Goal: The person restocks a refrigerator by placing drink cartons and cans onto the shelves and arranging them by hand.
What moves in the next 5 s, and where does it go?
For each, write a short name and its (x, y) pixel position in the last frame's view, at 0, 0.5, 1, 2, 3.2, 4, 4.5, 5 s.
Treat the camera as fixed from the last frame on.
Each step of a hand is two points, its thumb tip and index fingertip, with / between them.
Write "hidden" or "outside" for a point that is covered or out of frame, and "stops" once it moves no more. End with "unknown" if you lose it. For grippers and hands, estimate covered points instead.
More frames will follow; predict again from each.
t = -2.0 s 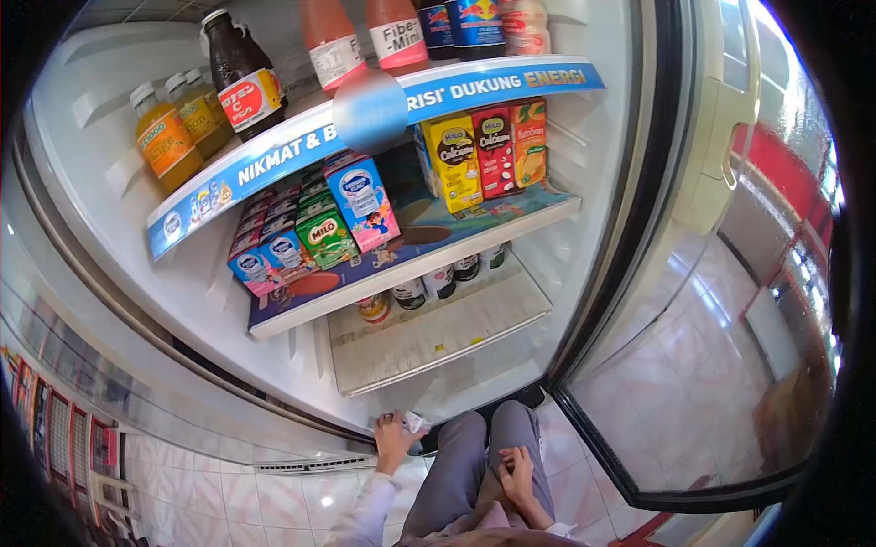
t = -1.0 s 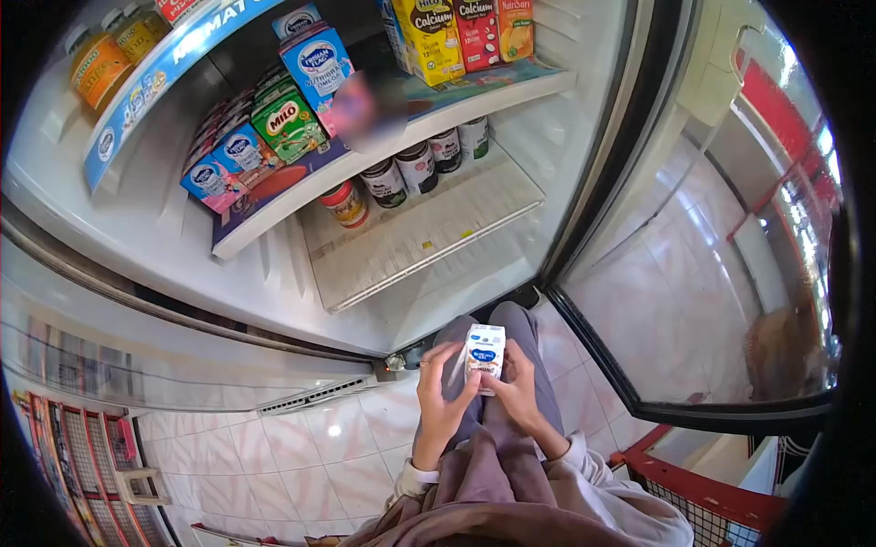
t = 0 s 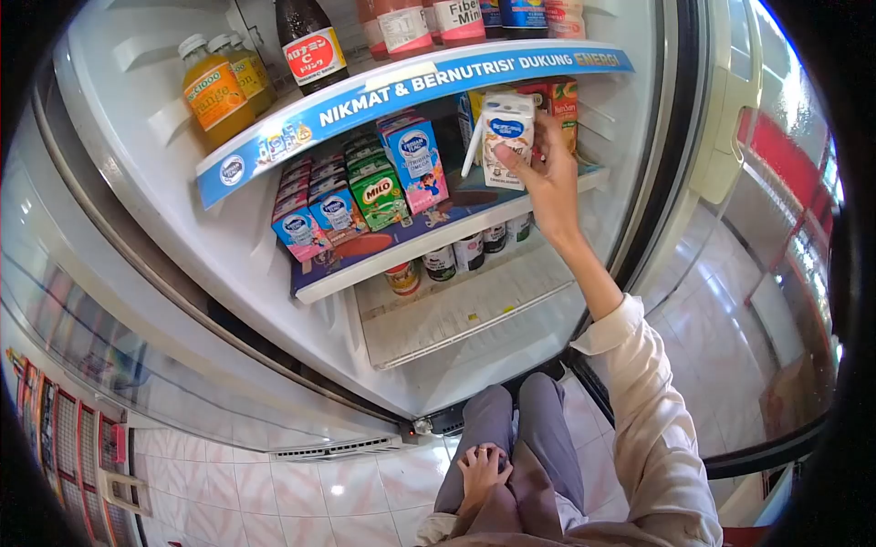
white almond drink carton: (506, 139) (485, 157) (463, 152) (458, 142) (463, 150) stops
left hand: (508, 466)/(501, 457) (508, 465)/(501, 456) (508, 465)/(502, 456) (507, 464)/(501, 456) outside/(512, 543) outside outside outside/(249, 538)
right hand: (496, 148)/(518, 114) (483, 160)/(506, 126) (473, 181)/(490, 148) (449, 179)/(477, 158) (515, 422)/(521, 422) stops

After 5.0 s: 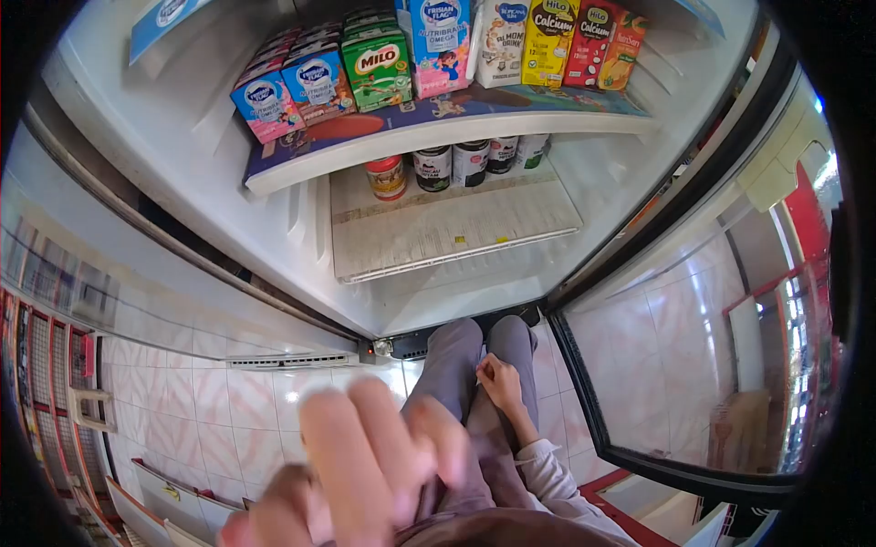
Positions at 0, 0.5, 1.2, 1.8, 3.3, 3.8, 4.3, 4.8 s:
red and orange can: (386, 178) (386, 178) (386, 178) (386, 178) (414, 317) (414, 307) stops
left hand: outside/(164, 538) (298, 509)/(329, 463) outside/(404, 523) (422, 354)/(419, 332) (429, 326)/(404, 304) (428, 312)/(404, 297) (429, 314)/(397, 300) (426, 391)/(385, 360)
right hand: (478, 368)/(485, 368) (662, 423)/(652, 381) outside (515, 428)/(528, 411) (501, 379)/(504, 363) (508, 399)/(510, 389) (496, 402)/(497, 393) (423, 172)/(436, 135)

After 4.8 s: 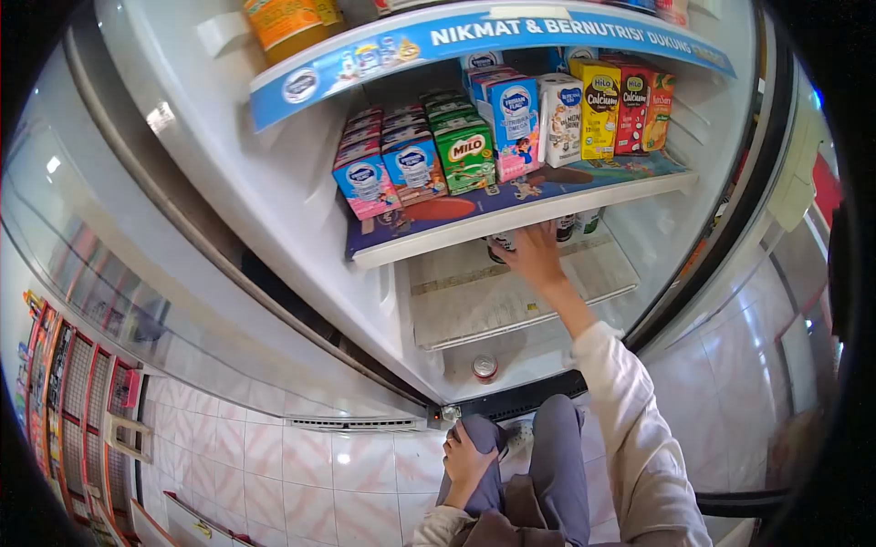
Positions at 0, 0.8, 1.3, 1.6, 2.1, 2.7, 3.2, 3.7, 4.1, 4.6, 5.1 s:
black can with white label: (501, 248) (538, 333) (517, 355) stops
white and black can: (539, 239) (539, 239) (539, 239) (539, 239) (539, 239) (531, 239) (546, 264) (572, 373) (542, 339) stops
left hand: (496, 451)/(457, 423) (513, 445)/(477, 416) (512, 442)/(478, 413) (502, 441)/(468, 414) (505, 440)/(471, 414) (506, 442)/(471, 415) (517, 444)/(481, 415) (516, 441)/(482, 413) (520, 440)/(487, 412) (523, 440)/(488, 413) (494, 296)/(465, 274)
right hand: (497, 245)/(507, 210) (520, 351)/(546, 305) (511, 365)/(521, 338) (502, 366)/(514, 335) (511, 373)/(520, 343) (531, 243)/(529, 203) (540, 281)/(554, 241) (563, 387)/(577, 355) (536, 352)/(548, 323) (531, 356)/(547, 324) (544, 425)/(548, 409)

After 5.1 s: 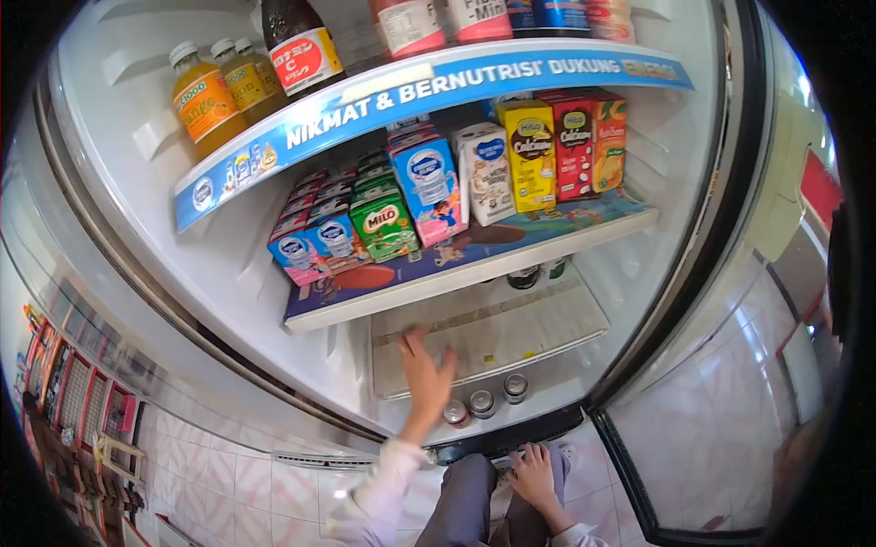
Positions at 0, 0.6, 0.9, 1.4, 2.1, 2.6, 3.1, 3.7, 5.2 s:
red and orange can: hidden hidden hidden (428, 438) (446, 443) (460, 432) (451, 412) stops
black and white can: (484, 275) (484, 275) (484, 275) (484, 275) (484, 275) (484, 275) (484, 275) (484, 275) (473, 326)
left hand: (447, 349)/(418, 328) (419, 272)/(396, 255) (422, 276)/(398, 263) (458, 446)/(406, 421) (465, 446)/(436, 435) (477, 436)/(451, 424) (468, 418)/(441, 406) (463, 431)/(434, 424) (489, 517)/(463, 483)
right hand: (511, 471)/(515, 456) (514, 463)/(521, 452) (512, 462)/(518, 450) (515, 464)/(520, 453) (522, 462)/(524, 454) (518, 460)/(522, 451) (516, 459)/(520, 452) (515, 461)/(519, 452) (469, 346)/(475, 301)

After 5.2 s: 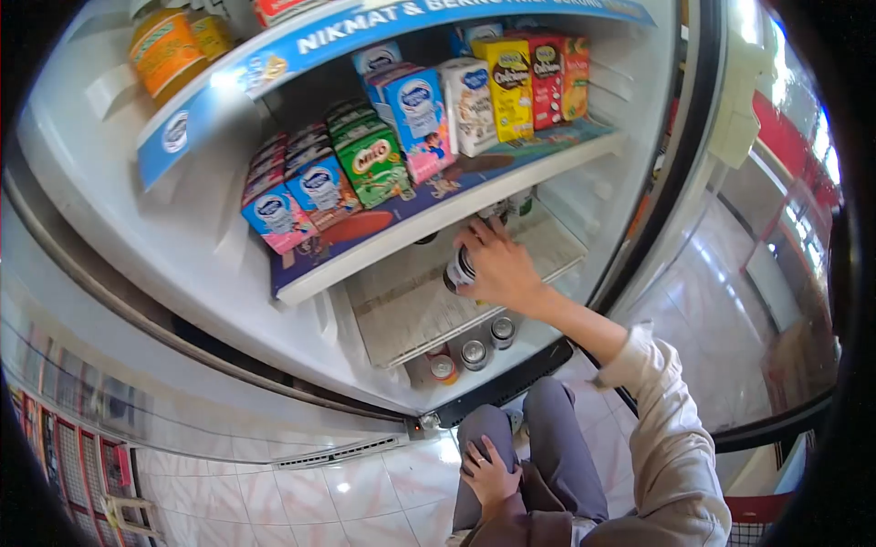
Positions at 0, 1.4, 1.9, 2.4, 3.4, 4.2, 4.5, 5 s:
black and white can: (463, 269) (520, 315) stops
black can with white label: (426, 239) hidden hidden hidden (482, 329) hidden hidden (470, 330)
right hand: (465, 288)/(463, 241) (517, 327)/(513, 306) (515, 356)/(509, 342) (406, 227)/(409, 195) (466, 335)/(480, 305) (463, 340)/(465, 320) (499, 301)/(506, 280) (489, 228)/(489, 187)

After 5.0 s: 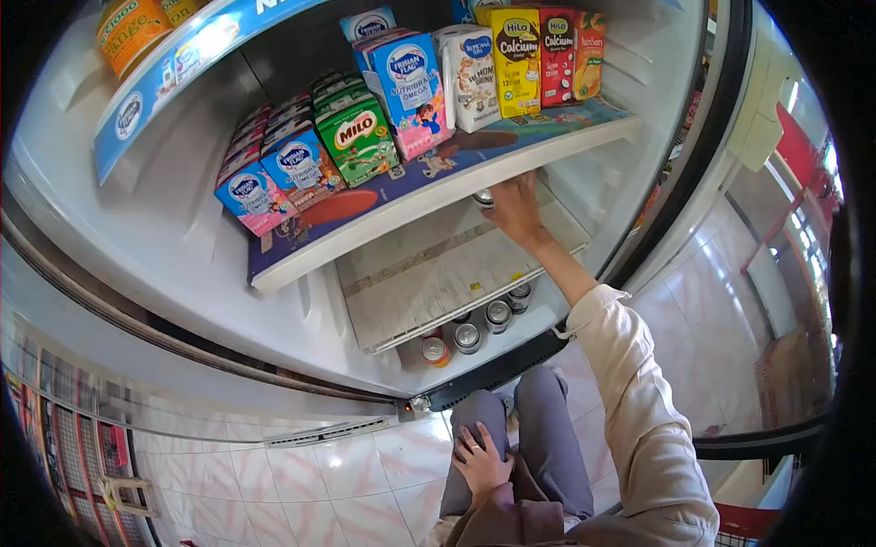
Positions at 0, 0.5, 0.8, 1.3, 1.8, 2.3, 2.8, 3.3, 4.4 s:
black can with white label: (489, 200) (547, 306) (527, 336) (505, 326) (498, 321) stops
green and white can: (524, 186) (524, 186) (524, 186) (524, 186) (524, 186) (524, 186) (524, 189) (564, 249) hidden
right hand: (488, 209)/(489, 166) (530, 327)/(556, 280) (520, 352)/(530, 316) (499, 342)/(511, 313) (489, 337)/(506, 305) (523, 346)/(528, 321) (496, 157)/(505, 131) (556, 257)/(573, 221) (523, 273)/(519, 256)

